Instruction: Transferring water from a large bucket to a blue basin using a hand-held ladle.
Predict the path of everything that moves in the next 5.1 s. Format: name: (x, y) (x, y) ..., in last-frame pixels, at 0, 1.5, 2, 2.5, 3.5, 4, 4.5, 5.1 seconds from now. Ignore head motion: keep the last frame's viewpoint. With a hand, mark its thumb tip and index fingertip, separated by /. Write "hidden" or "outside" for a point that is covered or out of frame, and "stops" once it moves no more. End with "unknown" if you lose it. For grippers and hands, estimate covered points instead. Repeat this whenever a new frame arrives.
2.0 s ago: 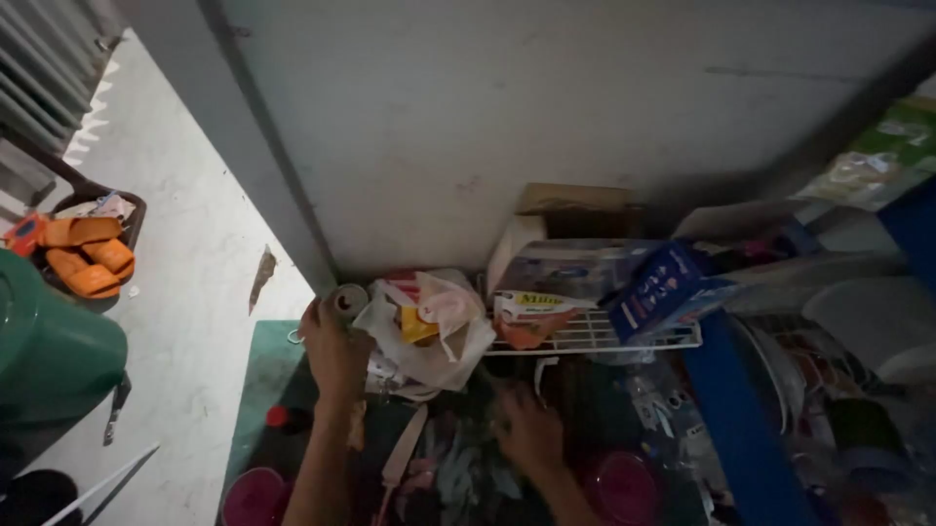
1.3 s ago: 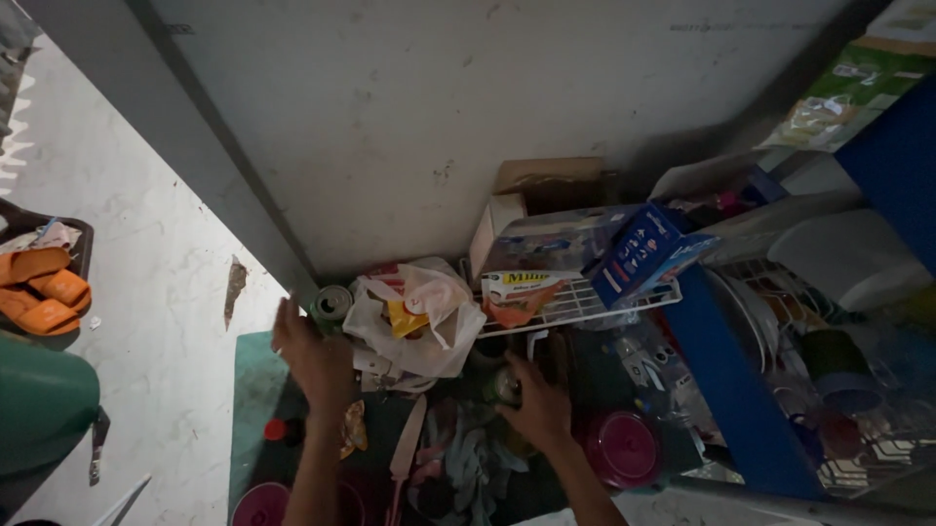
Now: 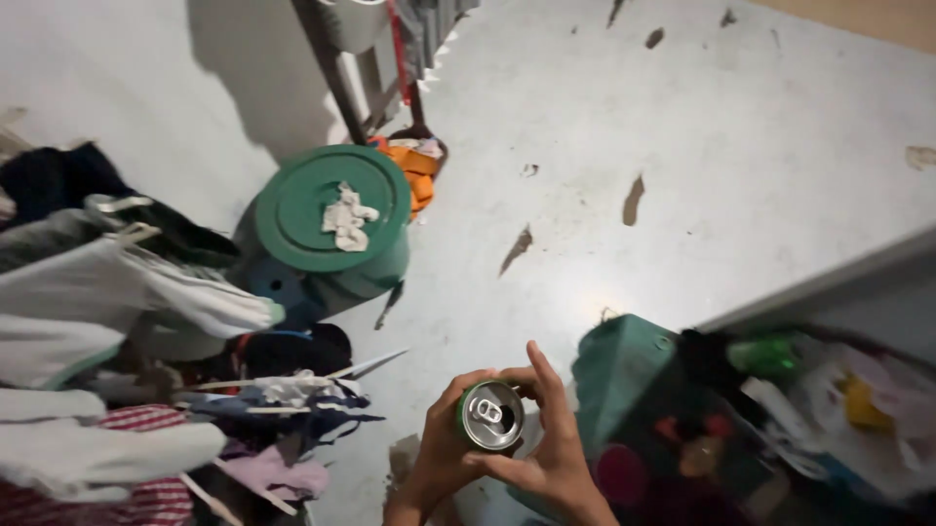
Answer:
opened green and yellow drink can: (488, 415) (744, 51) outside outside outside outside outside outside
left hand: (519, 439)/(494, 375) (746, 64)/(762, 47) outside outside outside outside outside outside
right hand: (470, 458)/(533, 344) (782, 24)/(794, 28) outside outside outside outside outside outside

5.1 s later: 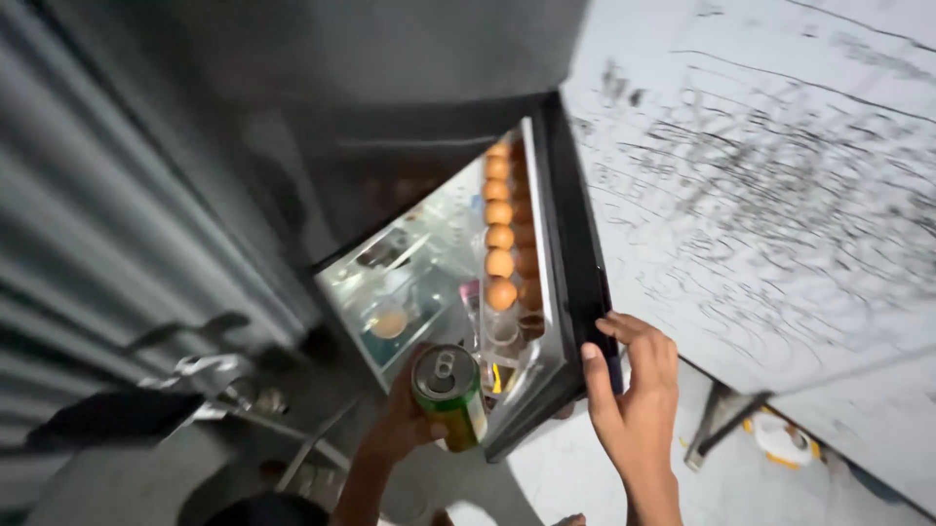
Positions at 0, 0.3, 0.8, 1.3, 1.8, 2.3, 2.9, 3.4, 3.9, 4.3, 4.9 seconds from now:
opened green and yellow drink can: (449, 394) (506, 403) (575, 409) (600, 378) (553, 353) (454, 275) (405, 250) (395, 233) (402, 239) stops
dark refrigerator door: (544, 285) (677, 265) (677, 265) (677, 265) (677, 265) (677, 265) (677, 265) (677, 265) (677, 265) (677, 265) (731, 276)
left hand: (447, 427)/(441, 352) (490, 405)/(527, 364) (526, 374)/(568, 387) (543, 363)/(568, 346) (504, 351)/(520, 325) (431, 308)/(414, 295) (402, 276)/(386, 264) (396, 250)/(373, 240) (414, 289)/(389, 277) (510, 330)/(504, 311) (726, 419)/(721, 394)
right hand: (592, 348)/(604, 328) (561, 443)/(591, 337) (580, 449)/(628, 320) (577, 392)/(644, 304) (533, 366)/(579, 294) (443, 300)/(452, 254) (398, 267)/(408, 229) (382, 238)/(390, 210) (405, 259)/(422, 226) (526, 296)/(524, 288) (827, 280)/(857, 252)

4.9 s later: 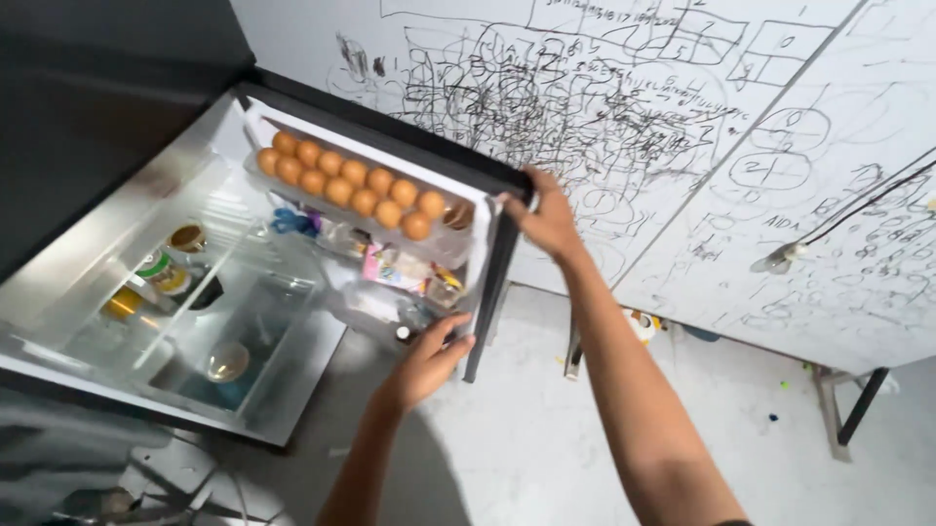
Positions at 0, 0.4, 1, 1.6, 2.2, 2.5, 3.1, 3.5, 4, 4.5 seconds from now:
dark refrigerator door: (383, 219) (368, 268) hidden hidden hidden hidden hidden hidden hidden hidden
left hand: (468, 344)/(469, 322) (616, 388)/(605, 360) outside outside outside outside outside outside outside outside
right hand: (505, 194)/(528, 162) (665, 373)/(688, 328) outside outside outside outside outside outside outside outside

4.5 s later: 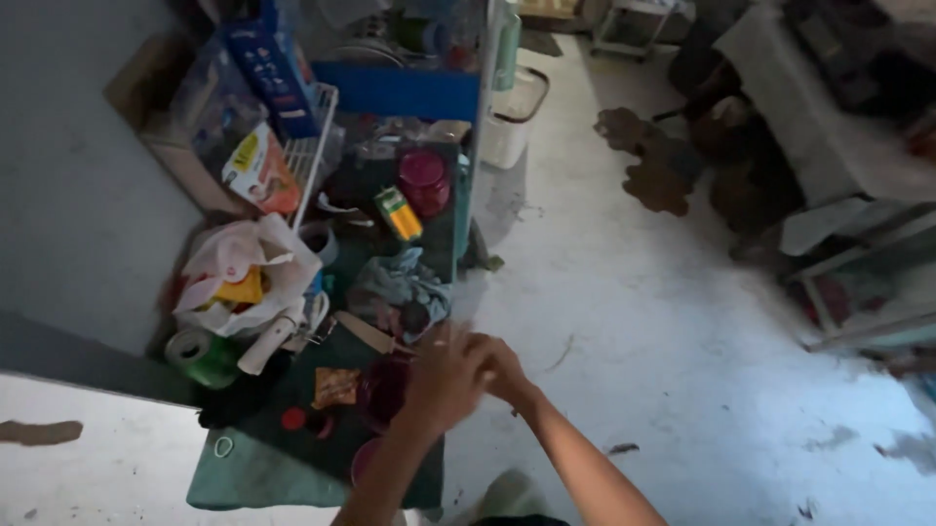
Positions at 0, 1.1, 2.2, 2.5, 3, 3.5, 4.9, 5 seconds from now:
green and yellow can with raised tab: (398, 215) (395, 234) (335, 321) (332, 483) outside outside (383, 479) (380, 481)
kitchen knife: (371, 335) (371, 335) (371, 335) (371, 335) (371, 335) (371, 335) (396, 339) (395, 339)
left hand: (488, 374)/(489, 340) (405, 288)/(378, 282) (378, 316)/(300, 324) (372, 450)/(321, 486) (374, 501)/outside (374, 517)/outside (409, 475)/(383, 462) (405, 479)/(391, 464)
right hand: (460, 365)/(460, 346) (413, 222)/(393, 237) (413, 328)/(405, 333) (442, 407)/(411, 402) (415, 476)/(394, 477) (372, 428)/(356, 434) (403, 391)/(418, 347) (410, 392)/(418, 354)

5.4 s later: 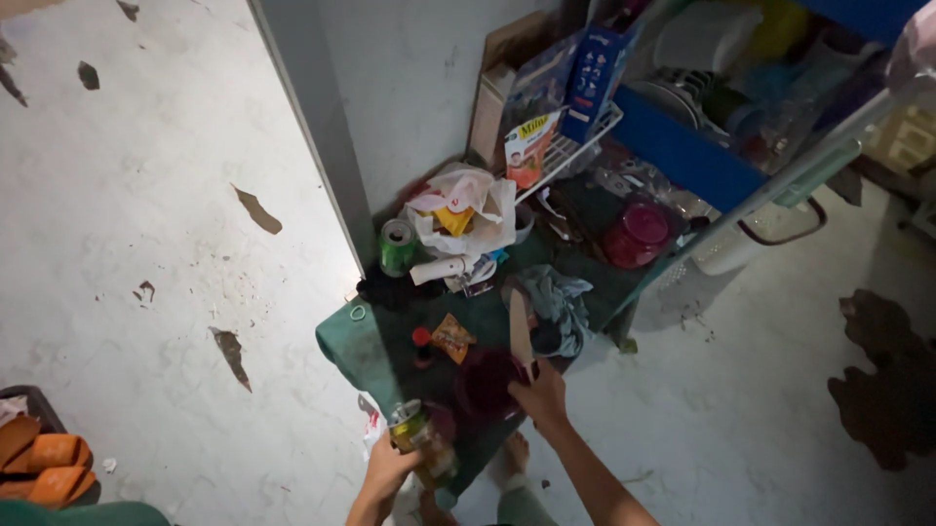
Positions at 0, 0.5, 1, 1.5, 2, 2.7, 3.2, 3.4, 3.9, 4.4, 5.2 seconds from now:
green and yellow can with raised tab: (417, 434) (383, 415) (365, 394) (356, 421) (385, 440) (521, 462) outside outside outside outside outside
green soda can: (396, 245) (396, 245) (396, 245) (386, 259) (444, 409) (584, 469) outside outside outside outside hidden
kitchen knife: (521, 338) (467, 306) (378, 248) (361, 237) (385, 359) (623, 383) outside outside outside outside hidden
small pink plastic cup: (437, 424) (405, 392) (379, 364) (364, 387) hidden hidden hidden hidden hidden hidden hidden
left hand: (426, 448)/(426, 427) (399, 425)/(391, 406) (384, 396)/(369, 379) (366, 424)/(342, 392) (378, 446)/(386, 390) (524, 456)/(534, 433) outside outside outside outside outside
right hand: (511, 383)/(532, 361) (486, 321)/(499, 304) (410, 265)/(404, 233) (400, 257)/(394, 225) (454, 386)/(433, 350) (590, 437)/(603, 430) outside outside outside outside unknown

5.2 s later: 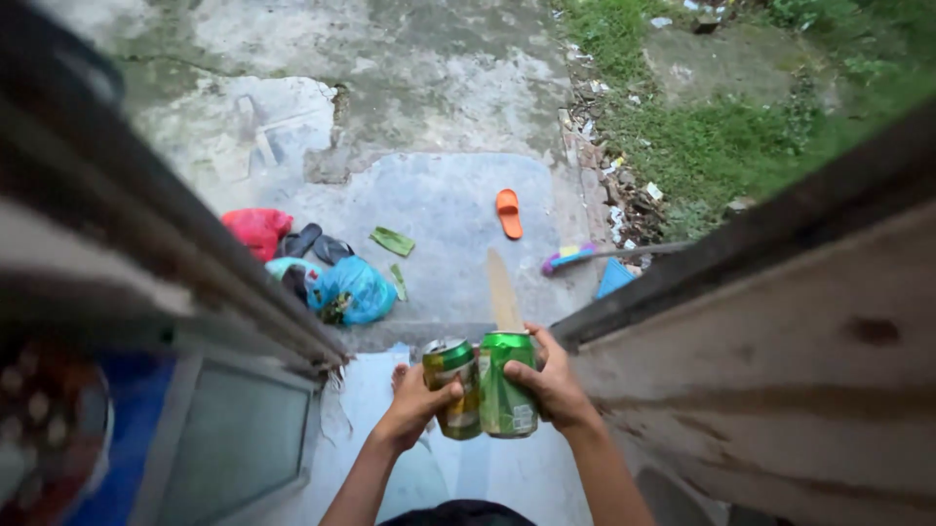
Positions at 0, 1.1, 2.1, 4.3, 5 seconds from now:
green and yellow can with raised tab: (453, 387) (346, 31) outside hidden outside
green soda can: (509, 383) (405, 1) outside outside outside
kitchen knife: (505, 297) outside outside outside outside
small pink plastic cup: hidden (363, 21) outside hidden hidden
left hand: (462, 388)/(468, 364) (328, 18)/(344, 28) outside unknown
right hand: (509, 366)/(517, 326) outside outside outside outside

